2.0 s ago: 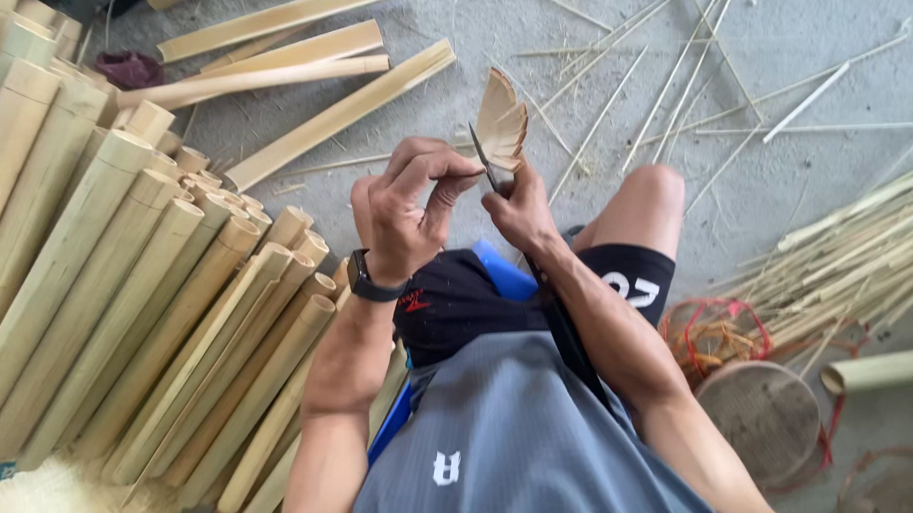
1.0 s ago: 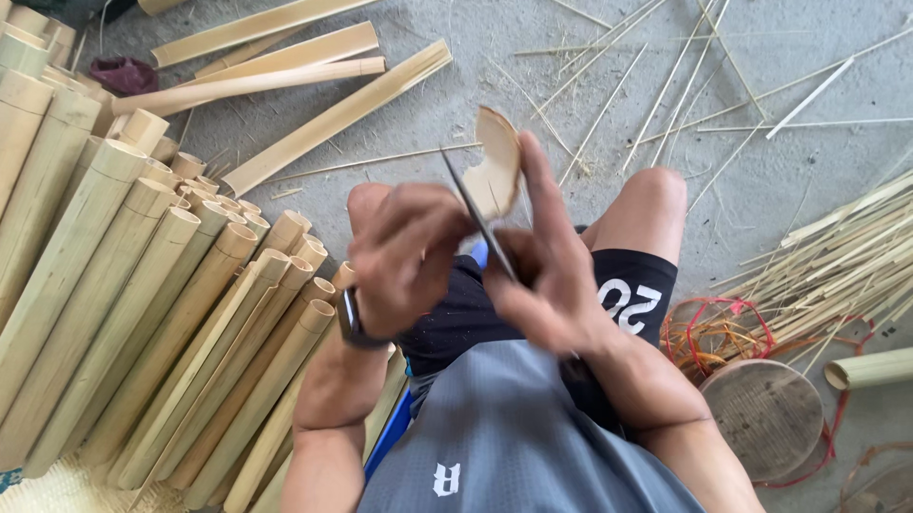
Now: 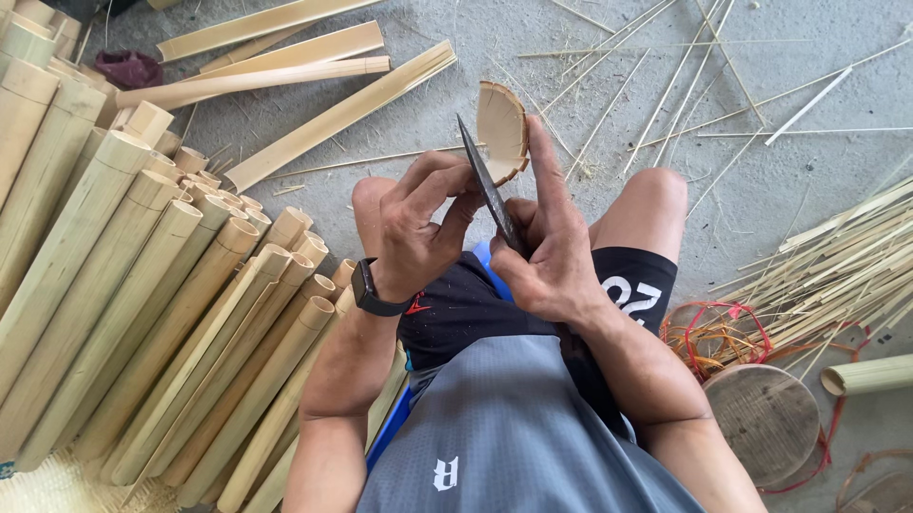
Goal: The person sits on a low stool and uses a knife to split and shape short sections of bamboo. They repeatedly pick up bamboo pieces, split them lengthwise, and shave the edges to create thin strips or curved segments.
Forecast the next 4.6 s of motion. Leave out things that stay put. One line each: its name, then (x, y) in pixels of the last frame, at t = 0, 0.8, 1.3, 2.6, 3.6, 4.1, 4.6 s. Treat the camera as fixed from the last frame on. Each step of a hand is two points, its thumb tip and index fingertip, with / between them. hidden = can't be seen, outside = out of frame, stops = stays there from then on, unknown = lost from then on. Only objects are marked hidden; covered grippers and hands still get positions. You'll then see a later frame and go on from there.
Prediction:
long dark knife: (514, 239) (514, 238) (505, 238) (512, 223) (517, 242) (531, 226) (515, 232)
curved half bamboo section: (501, 133) (491, 120) (482, 126) (469, 102) (487, 120) (496, 107) (464, 62)
left hand: (480, 191)/(483, 170) (469, 183)/(467, 174) (477, 186)/(469, 169) (461, 155)/(456, 144) (478, 184)/(481, 165) (494, 175)/(494, 160) (461, 100)/(453, 92)
right hand: (505, 244)/(546, 117) (487, 213)/(501, 134) (501, 241)/(534, 119) (496, 215)/(509, 115) (508, 246)/(544, 118) (521, 230)/(553, 110) (487, 179)/(499, 109)

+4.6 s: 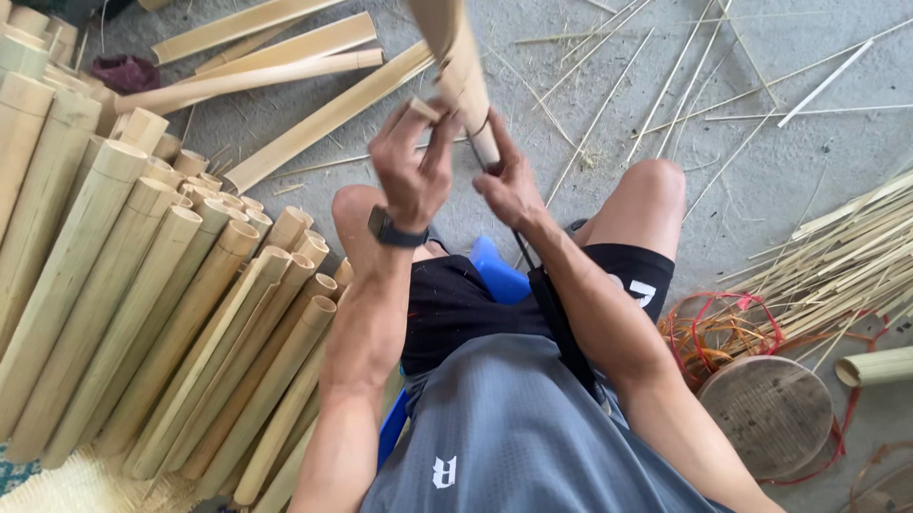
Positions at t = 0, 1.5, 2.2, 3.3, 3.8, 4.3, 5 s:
long dark knife: (516, 239) (611, 246) (622, 245) (622, 242) (610, 247) (572, 248) (632, 165)
curved half bamboo section: (459, 71) (504, 312) (385, 104) (293, 81) stops
wide split bamboo tube: (203, 362) (203, 362) (203, 362) (171, 380) (232, 289) (368, 90) (582, 58)
left hand: (454, 116)/(446, 107) (491, 323)/(539, 302) (448, 112)/(449, 98) (281, 255)/(280, 247) unknown
right hand: (487, 186)/(497, 115) (599, 180)/(620, 151) (597, 181)/(599, 167) (587, 191)/(595, 169) (575, 189)/(579, 167) (545, 195)/(541, 164) (626, 43)/(613, 45)

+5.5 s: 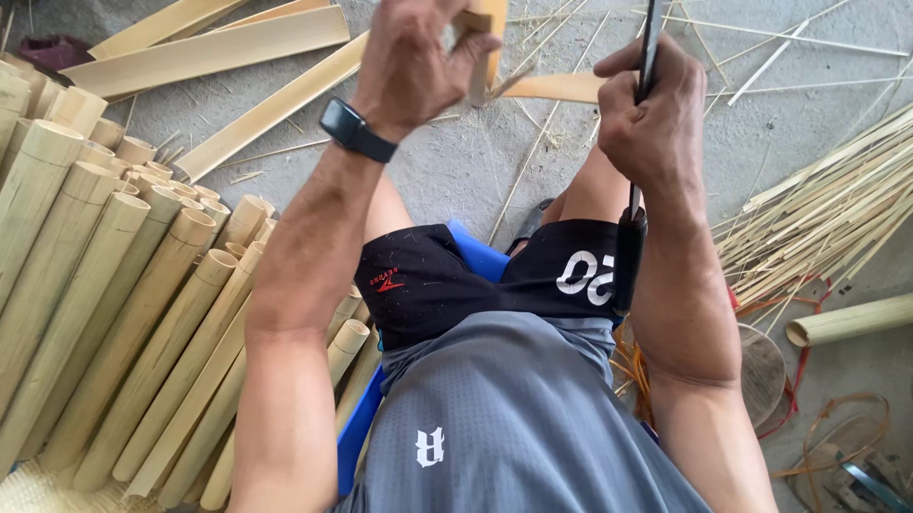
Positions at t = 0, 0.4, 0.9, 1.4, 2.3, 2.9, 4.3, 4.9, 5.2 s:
long dark knife: (639, 157) (628, 151) (719, 129) (679, 135) (565, 220) (635, 260) (507, 210) (513, 202) (509, 211)
wide split bamboo tube: (544, 35) (559, 41) (437, 41) (439, 256) (458, 301) stops
narrow curved bamboo slat: (556, 88) (587, 41) (616, 55) (603, 88) (470, 107) (466, 127) (489, 150) (504, 139) (488, 143)
right hand: (630, 69)/(609, 67) (549, 66)/(564, 25) (729, 21)/outside (603, 113)/(645, 92) (571, 215)/(533, 165) (648, 283)/(560, 255) (497, 223)/(518, 128) (500, 198)/(505, 116) (503, 226)/(523, 125)

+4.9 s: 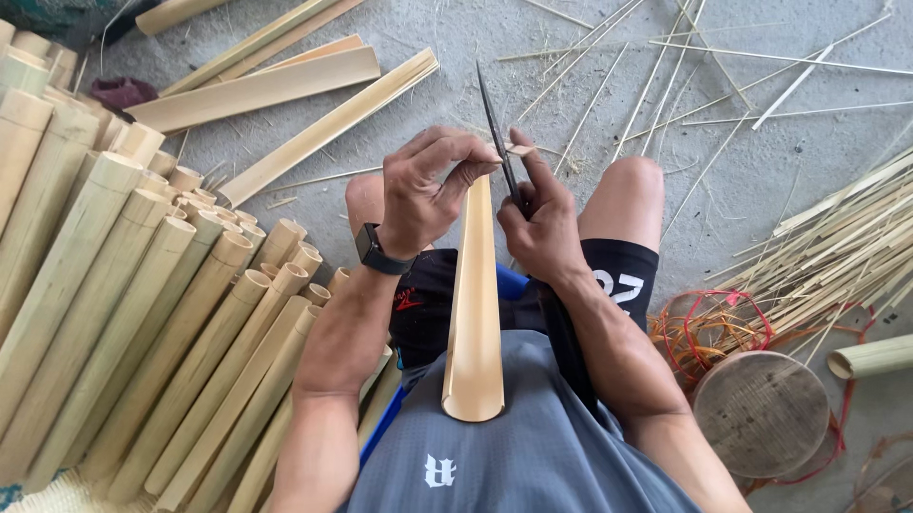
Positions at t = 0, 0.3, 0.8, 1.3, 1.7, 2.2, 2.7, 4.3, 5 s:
long dark knife: (522, 211) (517, 217) (511, 223) (514, 211) (533, 211) (512, 212) (509, 216) (579, 268) (576, 247)
wide split bamboo tube: (474, 306) (474, 306) (474, 306) (474, 306) (474, 306) (474, 306) (474, 306) (474, 306) (421, 146)
narrow curved bamboo slat: (511, 150) (496, 154) (495, 152) (494, 147) (491, 129) (494, 132) (487, 134) hidden hidden
left hand: (494, 162)/(489, 150) (492, 167)/(482, 158) (489, 172)/(495, 153) (479, 174)/(479, 165) (466, 144)/(464, 128) (476, 155)/(470, 141) (472, 157)/(473, 145) unknown
right hand: (510, 208)/(514, 131) (511, 232)/(529, 137) (501, 228)/(522, 135) (504, 221)/(515, 132) (516, 213)/(526, 125) (503, 221)/(527, 116) (499, 220)/(526, 118) (556, 241)/(567, 191) (555, 231)/(549, 189)

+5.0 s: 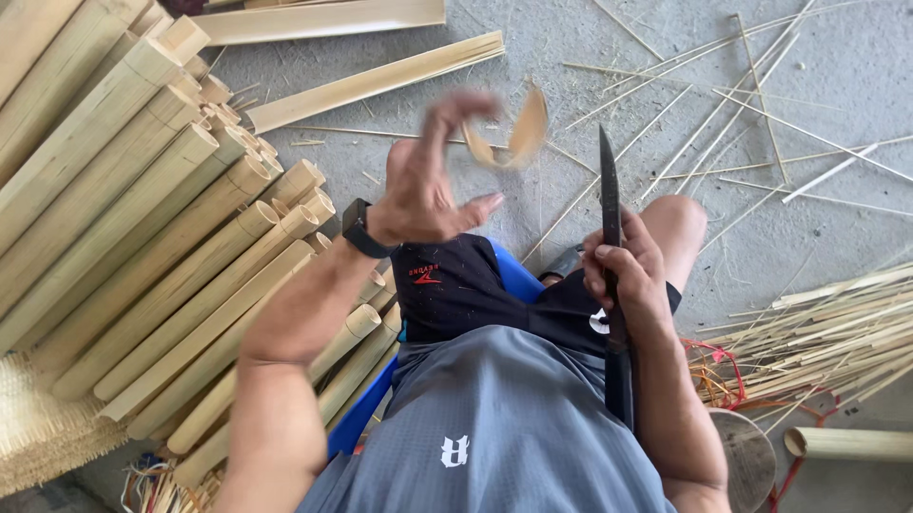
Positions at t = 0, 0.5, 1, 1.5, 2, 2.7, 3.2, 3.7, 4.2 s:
long dark knife: (613, 271) (625, 283) (634, 269) (581, 253) (554, 252) (558, 247) (552, 254) (554, 257) (546, 254)
wide split bamboo tube: (511, 131) (515, 90) (517, 98) (532, 113) (527, 117) (520, 111) (525, 127) (524, 138) (517, 132)
left hand: (492, 188)/(491, 131) (523, 119)/(497, 76) (541, 106)/(514, 66) (548, 172)/(538, 145) (538, 172)/(537, 152) (528, 172)/(529, 151) (534, 174)/(532, 156) (532, 200)/(521, 176) (522, 177)/(518, 157)
right hand: (599, 250)/(600, 207) (601, 266)/(614, 188) (614, 233)/(636, 136) (559, 245)/(588, 143) (540, 243)/(567, 147) (545, 232)/(567, 142) (538, 248)/(579, 143) (535, 248)/(572, 143) (539, 254)/(577, 145)

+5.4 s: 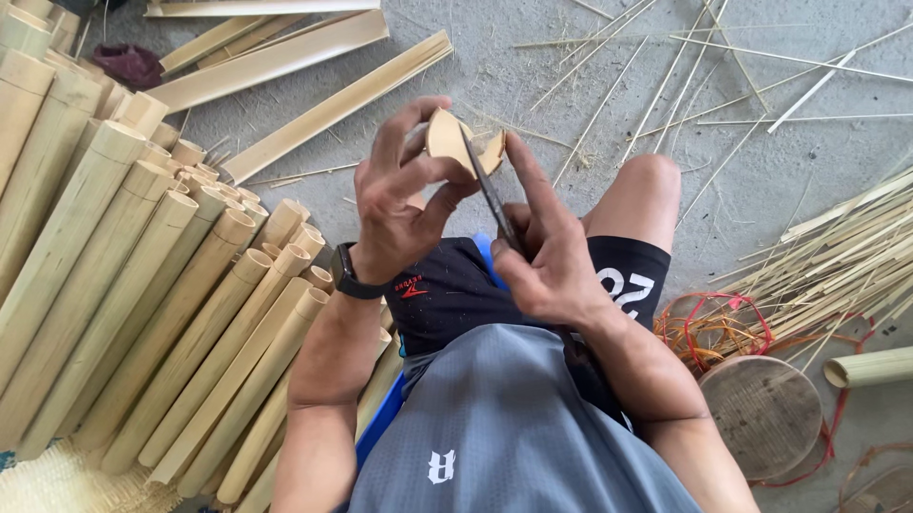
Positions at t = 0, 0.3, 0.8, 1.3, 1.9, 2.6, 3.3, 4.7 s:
wide split bamboo tube: (461, 145) (464, 148) (464, 150) (477, 150) (468, 156) (483, 153) (490, 150) (491, 148)
left hand: (478, 183)/(463, 169) (482, 182)/(469, 165) (480, 183)/(470, 167) (490, 190)/(483, 167) (484, 193)/(474, 176) (495, 182)/(488, 166) (480, 194)/(476, 179) (482, 193)/(479, 181)
right hand: (508, 254)/(521, 141) (502, 253)/(523, 138) (498, 214)/(505, 132) (509, 254)/(540, 134) (498, 221)/(509, 128) (508, 254)/(539, 134) (519, 248)/(533, 144) (522, 257)/(536, 150)

